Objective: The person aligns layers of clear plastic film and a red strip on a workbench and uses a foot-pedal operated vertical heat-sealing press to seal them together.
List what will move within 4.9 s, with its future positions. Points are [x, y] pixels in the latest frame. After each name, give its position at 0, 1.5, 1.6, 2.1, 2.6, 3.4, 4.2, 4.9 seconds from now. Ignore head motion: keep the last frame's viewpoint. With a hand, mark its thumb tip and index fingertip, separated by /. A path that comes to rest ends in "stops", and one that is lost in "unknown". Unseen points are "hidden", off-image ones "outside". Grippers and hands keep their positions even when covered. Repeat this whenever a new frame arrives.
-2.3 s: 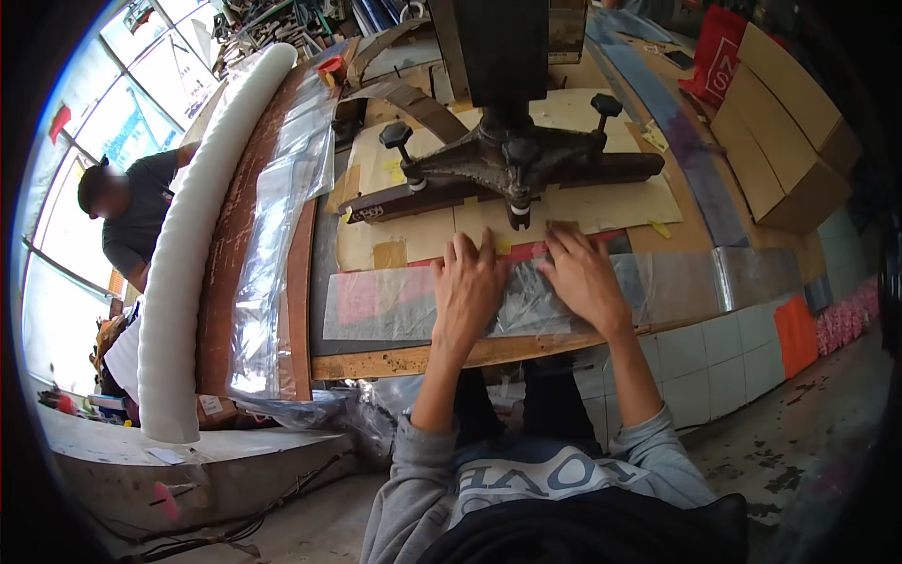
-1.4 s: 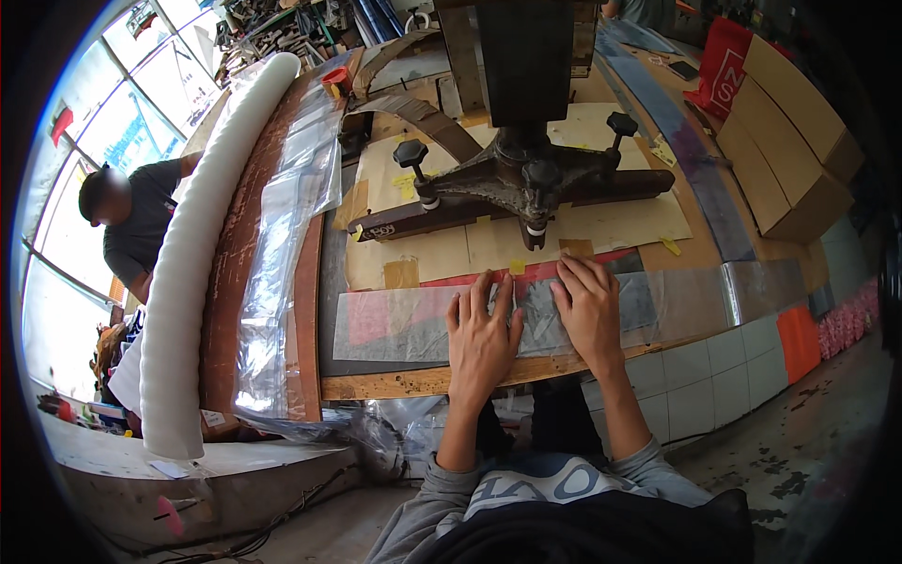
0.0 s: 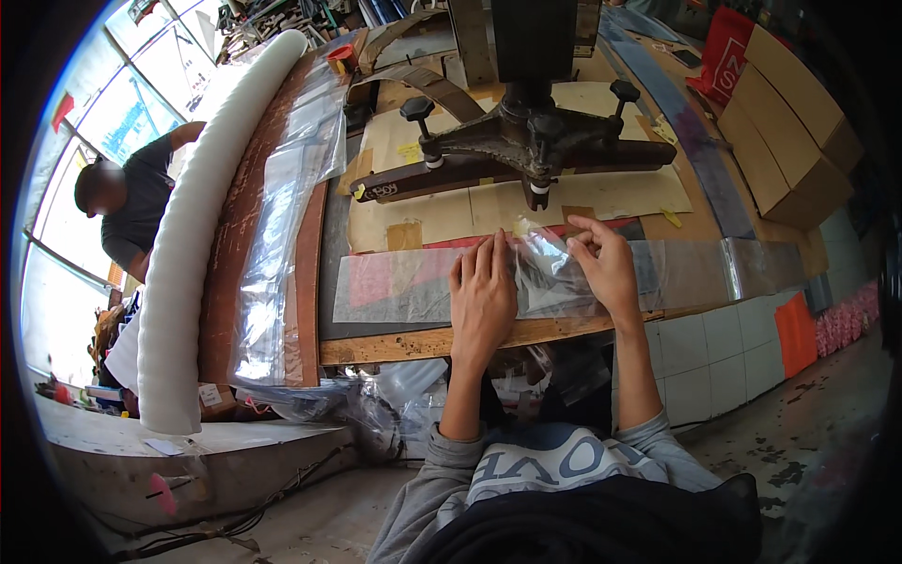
small clear plastic film piece: [547, 271] [612, 310] [611, 302] [517, 288] [521, 293] [509, 344] [619, 281] [508, 215]
left hand: [502, 271]/[498, 233] [563, 307]/[563, 295] [578, 341]/[586, 324] [503, 273]/[510, 239] [510, 270]/[512, 247] [484, 402]/[483, 389] [588, 283]/[593, 277] [512, 303]/[523, 299]
right hand: [568, 243]/[572, 218] [645, 288]/[644, 276] [650, 268]/[648, 254] [525, 266]/[528, 236] [523, 268]/[525, 247] [510, 315]/[503, 297] [659, 196]/[642, 198] [463, 210]/[484, 199]

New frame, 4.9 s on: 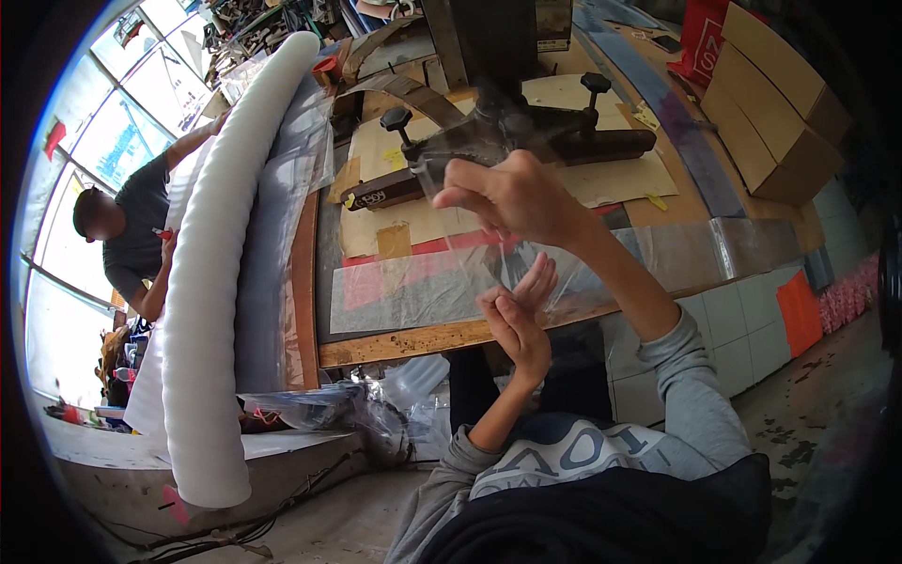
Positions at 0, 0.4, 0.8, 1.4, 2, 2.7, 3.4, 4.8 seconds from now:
small clear plastic film piece: [486, 211] [548, 280] [564, 300] [554, 289] [544, 275] stops
left hand: [499, 297]/[510, 293] [520, 295]/[517, 276] [527, 268]/[478, 232] [543, 292]/[528, 257] [526, 276]/[512, 244] [518, 273]/[504, 244] stops
right hand: [439, 210]/[461, 198] [549, 238]/[569, 239] [585, 261]/[588, 283] [570, 225]/[572, 248] [555, 211]/[566, 228] [551, 211]/[560, 225] [552, 210]/[559, 227] [553, 218]/[562, 230]

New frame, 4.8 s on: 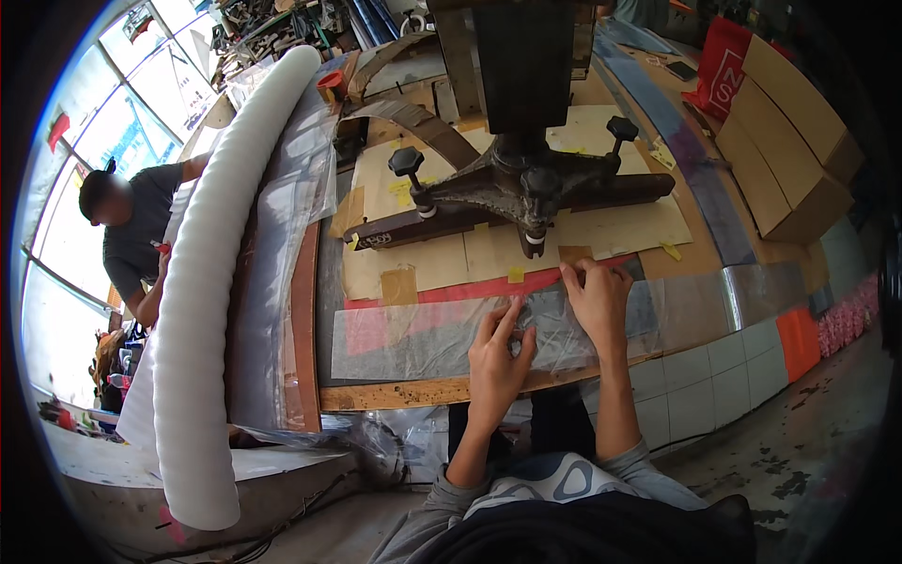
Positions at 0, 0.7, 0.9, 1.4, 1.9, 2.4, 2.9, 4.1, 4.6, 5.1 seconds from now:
small clear plastic film piece: [552, 327] [548, 329] [549, 329] [550, 329] [550, 330] [548, 326] [559, 332] [545, 320] [541, 313] [540, 313]
left hand: [528, 331]/[518, 297] [529, 332]/[522, 306] [530, 332]/[524, 308] [532, 333]/[524, 306] [533, 332]/[523, 306] [528, 326]/[515, 299] [537, 363]/[537, 332] [526, 309]/[517, 278] [519, 294]/[509, 269] [518, 294]/[508, 270]
right hand: [565, 265]/[573, 277] [561, 289]/[567, 274] [562, 291]/[567, 277] [562, 290]/[568, 276] [563, 291]/[567, 277] [567, 281]/[564, 276] [578, 278]/[585, 256] [552, 281]/[546, 253] [554, 273]/[546, 246] unknown

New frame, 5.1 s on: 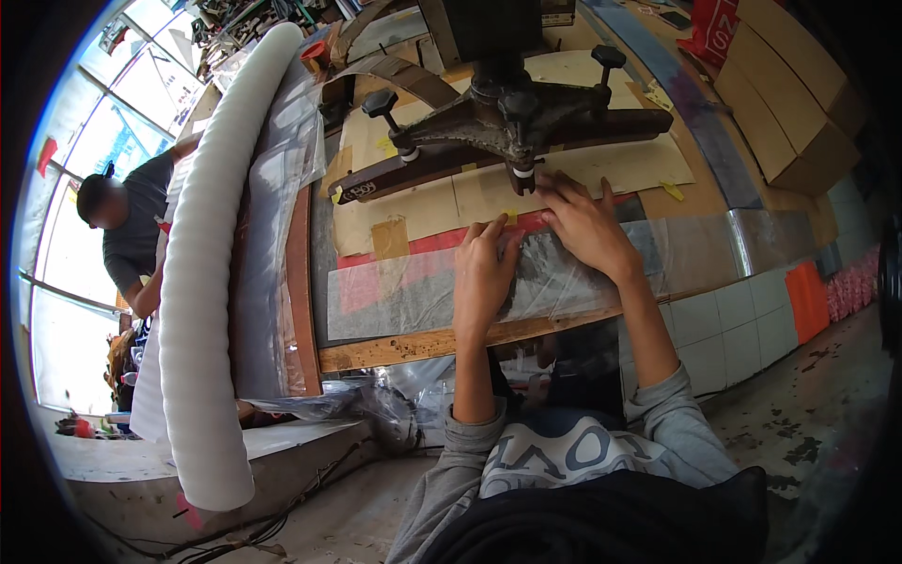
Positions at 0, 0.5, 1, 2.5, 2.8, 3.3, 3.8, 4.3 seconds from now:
left hand: [514, 238]/[502, 214] [513, 233]/[501, 210] [513, 231]/[501, 208] [501, 220]/[494, 187] [503, 222]/[496, 189] [501, 213]/[497, 184] stops

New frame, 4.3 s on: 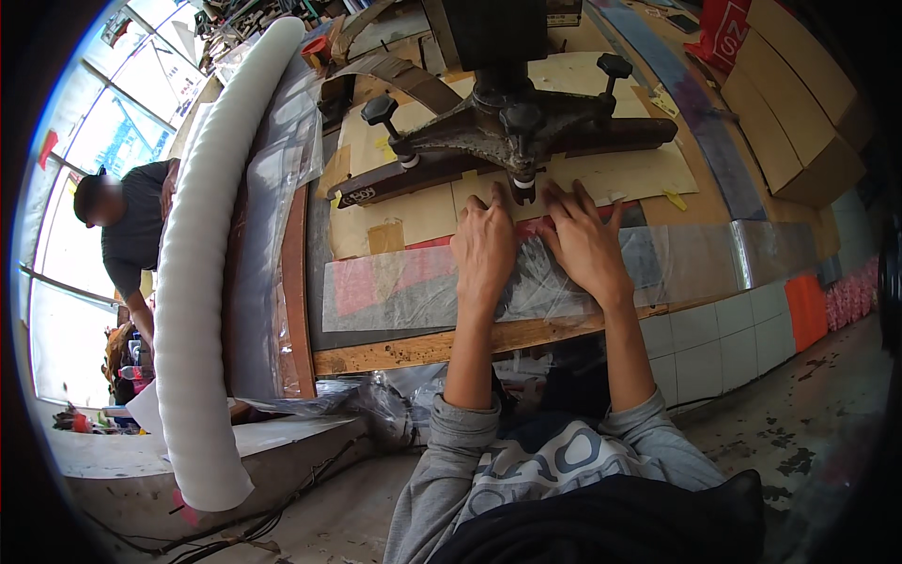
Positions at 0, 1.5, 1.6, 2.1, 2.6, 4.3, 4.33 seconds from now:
small clear plastic film piece: [531, 247] [534, 260] [539, 267] [541, 265] [538, 263] [547, 271] [547, 270]
left hand: [502, 214]/[500, 191] [545, 327]/[540, 275] [546, 335]/[541, 282] [544, 323]/[540, 285] [540, 318]/[539, 285] [526, 256]/[514, 220] [526, 259]/[515, 223]

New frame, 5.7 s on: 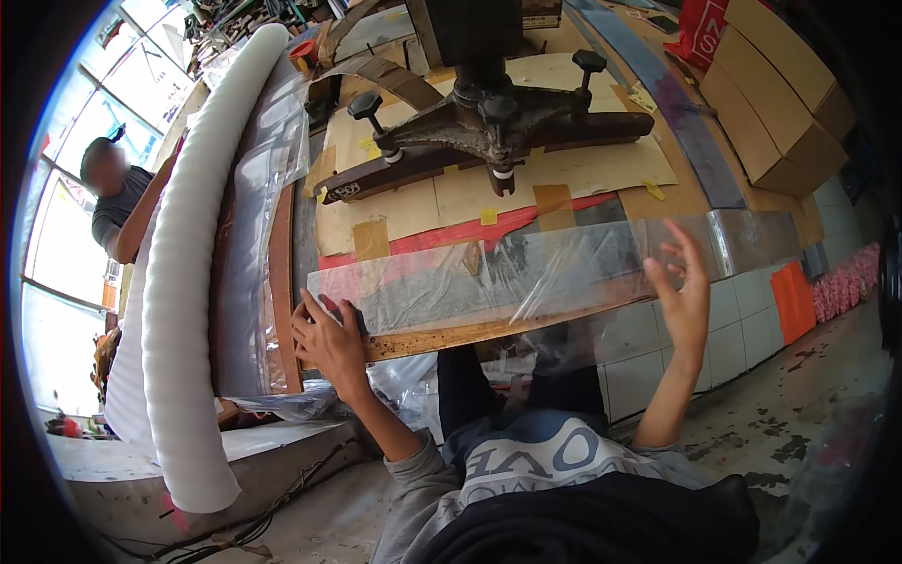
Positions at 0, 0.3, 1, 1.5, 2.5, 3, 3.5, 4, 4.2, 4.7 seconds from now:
small clear plastic film piece: [571, 279] [566, 278] [493, 288] [495, 289] [507, 290] [507, 286] [505, 279] [510, 280] [507, 280] [563, 273]
long clear plastic film strip: [547, 274] [545, 276] [542, 276] [543, 277] [545, 277] [544, 277] [547, 274] [547, 276] [546, 278] [572, 274]
left hand: [341, 304]/[298, 295] [329, 305]/[293, 288] [478, 268]/[480, 238] [479, 270]/[483, 243] [489, 271]/[499, 236] [488, 274]/[500, 239] [480, 261]/[483, 241] [343, 293]/[321, 291] [373, 324]/[365, 327] [530, 301]/[532, 246]
right hand: [645, 264]/[666, 220] [616, 242]/[620, 213] [493, 268]/[495, 238] [493, 268]/[494, 240] [503, 264]/[514, 234] [505, 262]/[513, 237] [503, 260]/[511, 241] [502, 260]/[513, 243] [505, 263]/[512, 236] [666, 265]/[651, 264]

